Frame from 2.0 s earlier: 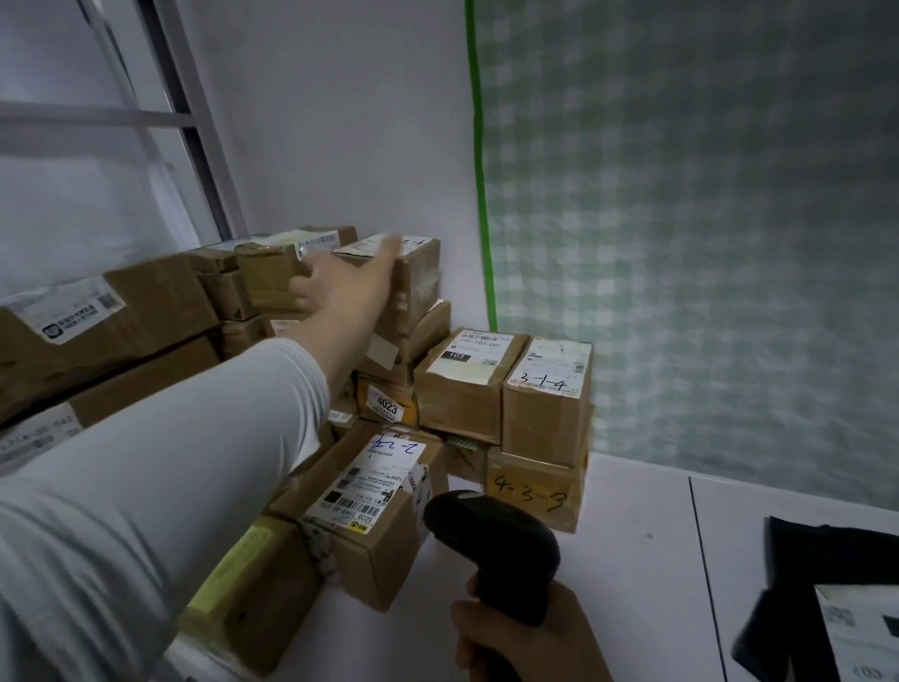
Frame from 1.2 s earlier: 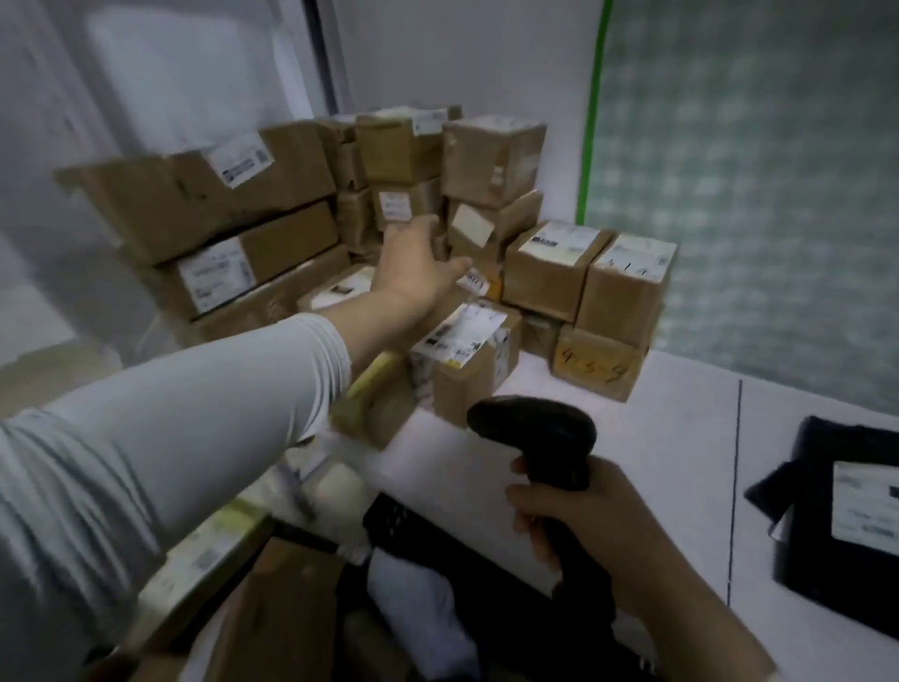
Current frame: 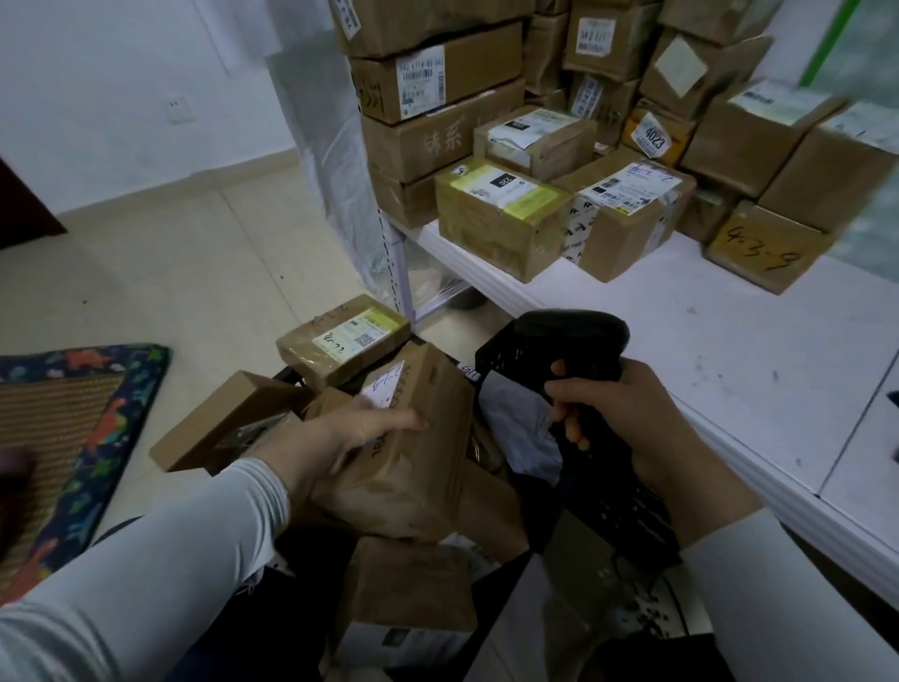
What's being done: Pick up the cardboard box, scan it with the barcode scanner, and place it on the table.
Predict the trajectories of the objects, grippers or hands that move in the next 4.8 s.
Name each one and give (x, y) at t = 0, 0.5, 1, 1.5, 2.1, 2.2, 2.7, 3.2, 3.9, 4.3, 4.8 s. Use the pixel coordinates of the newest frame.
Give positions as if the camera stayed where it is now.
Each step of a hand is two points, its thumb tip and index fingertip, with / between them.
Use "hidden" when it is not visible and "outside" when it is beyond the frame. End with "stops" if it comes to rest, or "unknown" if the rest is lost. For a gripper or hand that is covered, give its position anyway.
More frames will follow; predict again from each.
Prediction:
black barcode scanner: (587, 368) (852, 387) outside outside outside outside (869, 333) (868, 334) outside (894, 363) outside
cardboard box marked 2-1-9: (405, 443) (611, 382) (747, 356) (737, 347) (689, 296) (677, 264) (629, 248) (613, 255) (707, 328) (694, 319) (712, 312)
left hand: (432, 420)/(384, 408) (595, 443)/(584, 282) (663, 339)/(772, 291) (653, 295)/(624, 325) (618, 269)/(612, 286) (617, 236)/(595, 252) (612, 216)/(553, 196) (594, 216)/(552, 205) (699, 232)/(682, 275) (674, 432)/(722, 328) (686, 348)/(758, 306)
right hand: (544, 386)/(548, 380) (766, 389)/(777, 374) outside (890, 325)/outside (830, 345)/(848, 334) (816, 344)/(830, 335) (769, 367)/(798, 377) (771, 366)/(801, 377) (836, 366)/(846, 364) (807, 352)/(819, 349) (819, 340)/(840, 339)

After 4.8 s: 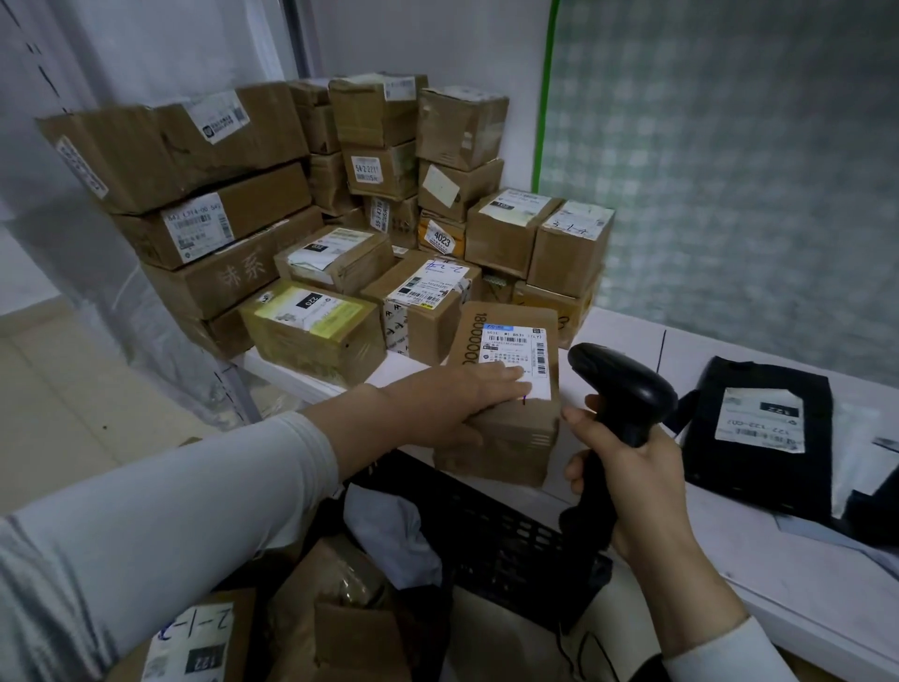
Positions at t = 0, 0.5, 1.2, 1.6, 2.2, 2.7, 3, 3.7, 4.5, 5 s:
black barcode scanner: (622, 408) (614, 415) (505, 458) (396, 533) (387, 537) (431, 485) (413, 489) (456, 432) (616, 281) (596, 292)
cardboard box marked 2-1-9: (503, 391) (488, 346) (483, 339) stops
small cardboard box with 15H label: outside outside outside outside outside (278, 461) (272, 437) (306, 374) (517, 183) (527, 179)
left hand: (488, 431)/(532, 380) (449, 373)/(506, 328) (335, 451)/(350, 382) (288, 638)/(293, 604) outside (270, 524)/(262, 511) (280, 501)/(259, 469) (301, 428)/(296, 418) (510, 144)/(492, 166) (521, 198)/(547, 148)
right hand: (565, 410)/(579, 405) (561, 419)/(575, 407) (459, 479)/(466, 461) (355, 565)/(366, 546) (341, 575)/(355, 547) (376, 523)/(388, 526) (354, 534)/(370, 547) (392, 469)/(409, 484) (557, 298)/(572, 310) (547, 307)/(557, 315)

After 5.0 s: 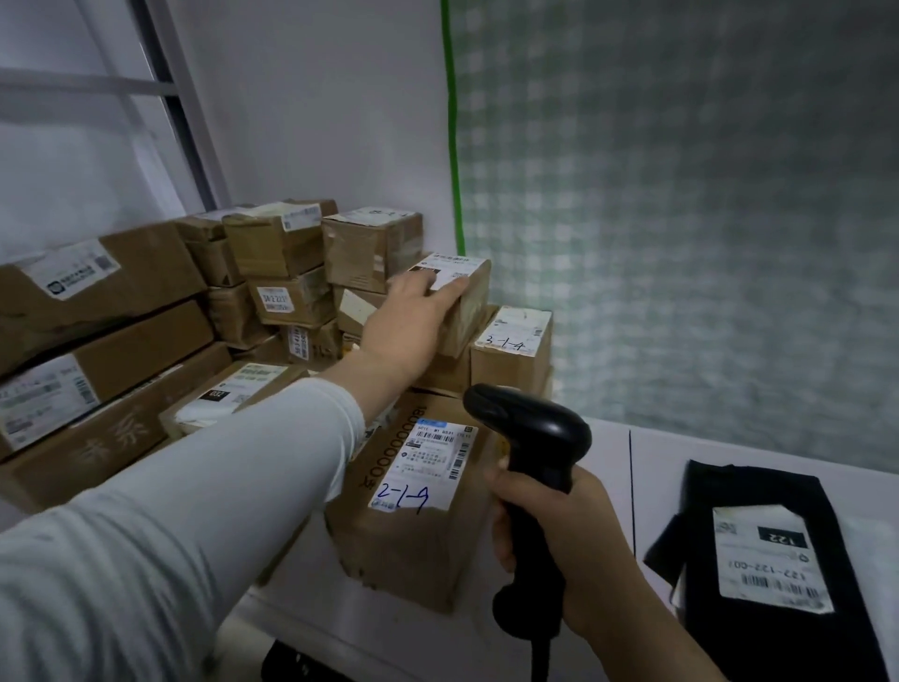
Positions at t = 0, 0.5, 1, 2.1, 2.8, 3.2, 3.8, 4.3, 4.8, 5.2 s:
black barcode scanner: (537, 453) (518, 519) outside outside outside outside outside outside outside outside
left hand: (442, 322)/(461, 267) (403, 378)/(399, 318) outside outside outside outside outside (391, 661)/(380, 650) outside/(420, 579) (515, 671)/(447, 600)
right hand: (479, 477)/(492, 492) (464, 553)/(478, 562) outside outside outside outside outside outside outside outside

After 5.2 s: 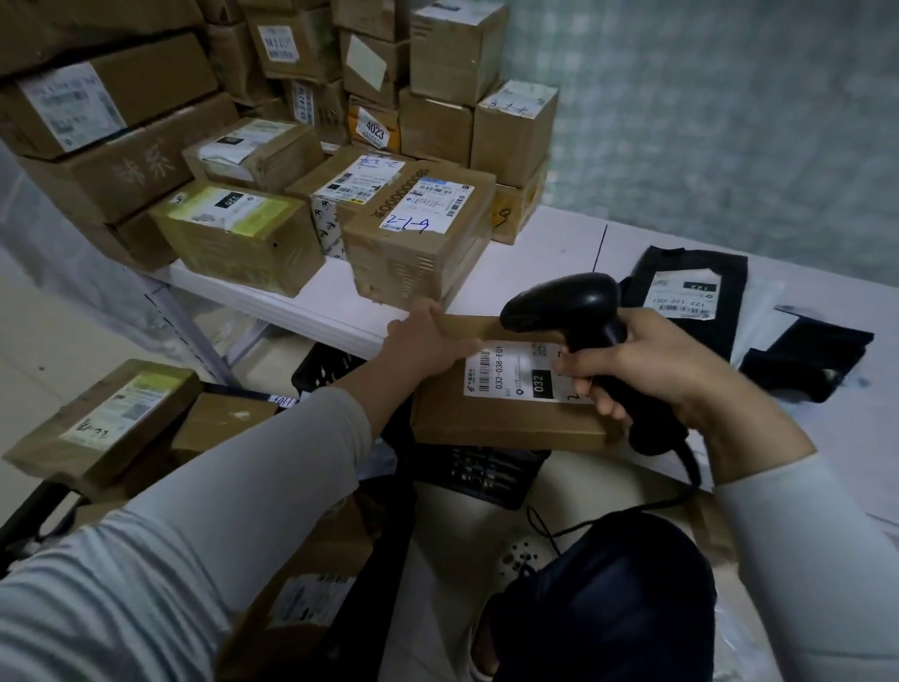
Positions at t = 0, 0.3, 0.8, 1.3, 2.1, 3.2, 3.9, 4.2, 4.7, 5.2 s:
black barcode scanner: (583, 323) (583, 335) (580, 325) (580, 323) (612, 178) (451, 213) (434, 234) (415, 245) (284, 353) (244, 358)
flat cardboard box with 032 label: (513, 382) (515, 383) (516, 381) (516, 384) (379, 278) (219, 94) (216, 100) (191, 102) (156, 131) (156, 131)
left hand: (482, 339)/(437, 307) (481, 334)/(439, 311) (480, 337)/(439, 312) (484, 332)/(434, 307) (332, 239)/(305, 264) (153, 120)/(168, 134) (257, 179)/(159, 108) (243, 182)/(145, 115) (118, 400)/(77, 369) (130, 427)/(112, 428)
right hand: (556, 369)/(569, 367) (591, 390)/(591, 374) (612, 369)/(617, 361) (620, 367)/(628, 358) (546, 252)/(561, 235) (409, 261)/(423, 253) (401, 280)/(410, 279) (382, 290)/(394, 286) (270, 400)/(289, 398) (228, 407)/(243, 406)

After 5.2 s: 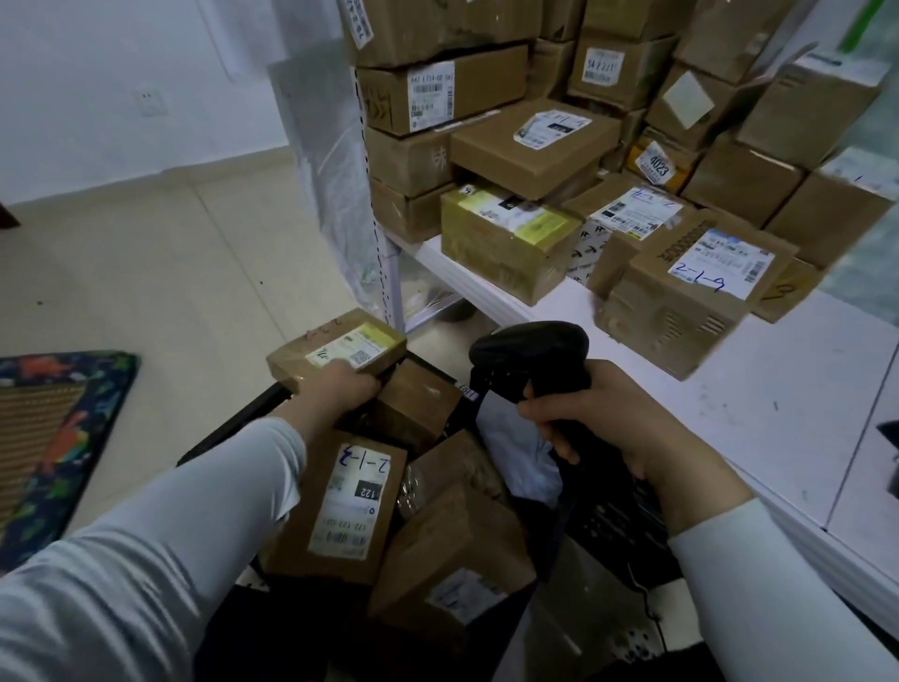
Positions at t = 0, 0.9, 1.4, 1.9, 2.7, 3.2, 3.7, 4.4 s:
black barcode scanner: (545, 368) (551, 373) (659, 343) (774, 340) (890, 344) outside (818, 361) (611, 465)
cardboard box marked 2-1-3: (337, 506) (357, 366) (452, 227) (522, 213) (582, 194) (647, 179) stops
left hand: (378, 376)/(358, 369) (297, 340)/(299, 340) (441, 326)/(430, 297) (505, 315)/(463, 271) (577, 255)/(551, 262) (691, 181)/(649, 216) (640, 217)/(647, 206) (479, 554)/(481, 470)
right hand: (516, 408)/(530, 413) (509, 415)/(520, 418) (577, 354)/(587, 366) (689, 298)/(686, 317) (806, 301)/(798, 300) (837, 331)/(827, 332) (758, 363)/(741, 365) (566, 489)/(562, 494)

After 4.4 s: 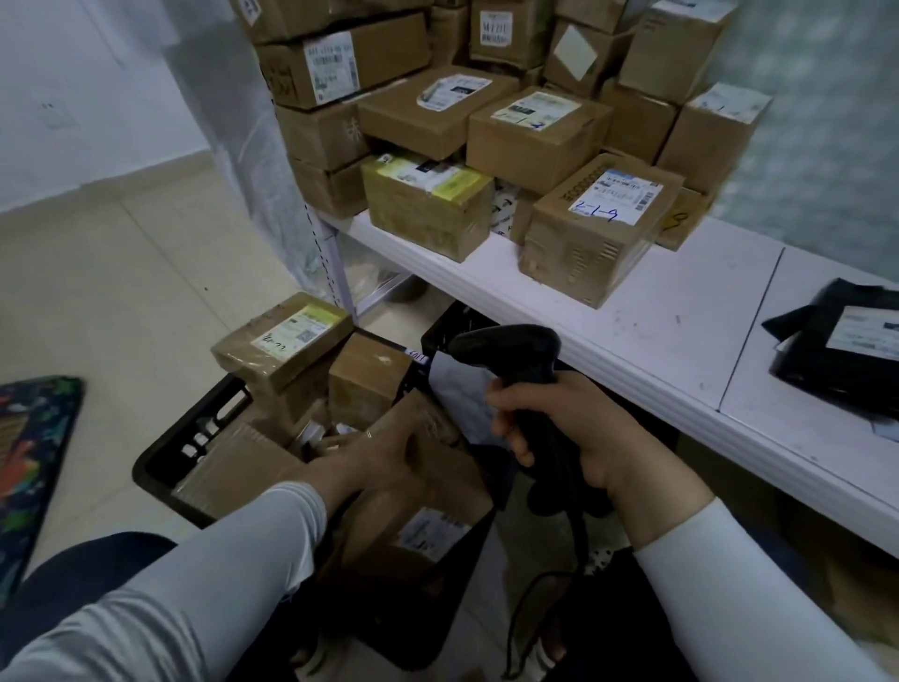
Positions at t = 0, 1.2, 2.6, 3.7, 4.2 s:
black barcode scanner: (520, 373) (526, 330) (613, 291) (727, 308) (533, 353)
taped cardboard box with white label: (417, 513) (385, 268) (472, 204) (657, 130) (631, 143)
left hand: (433, 488)/(431, 418) (354, 331)/(343, 303) (423, 263)/(419, 266) (637, 172)/(660, 114) (353, 329)/(335, 292)
right hand: (484, 400)/(483, 406) (473, 368)/(480, 379) (545, 320)/(560, 339) (660, 321)/(674, 330) (495, 377)/(504, 397)

